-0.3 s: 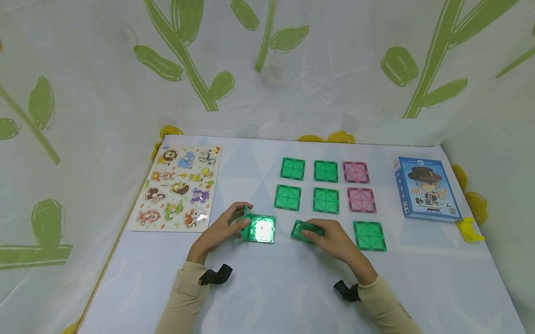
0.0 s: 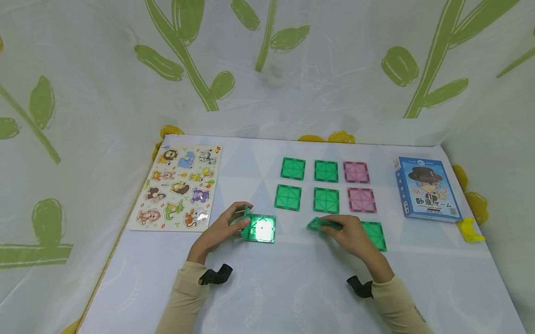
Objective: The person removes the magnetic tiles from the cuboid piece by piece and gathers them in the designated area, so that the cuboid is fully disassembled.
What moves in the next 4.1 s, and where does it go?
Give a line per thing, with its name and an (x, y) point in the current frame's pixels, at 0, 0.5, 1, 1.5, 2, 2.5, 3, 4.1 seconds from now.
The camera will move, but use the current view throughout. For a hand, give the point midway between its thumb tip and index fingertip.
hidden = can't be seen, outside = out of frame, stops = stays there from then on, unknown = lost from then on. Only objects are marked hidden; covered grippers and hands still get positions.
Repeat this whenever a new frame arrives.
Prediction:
green square magnetic tile: (262, 229) (262, 229) (262, 229) (262, 229) (262, 229) (262, 228) (262, 228) (285, 228)
left hand: (249, 214) (249, 214) (249, 214) (248, 214) (240, 211) (240, 225) (237, 228) (248, 225)
right hand: (320, 226) (326, 228) (326, 236) (325, 239) (280, 229) (260, 232) (258, 232) (283, 230)

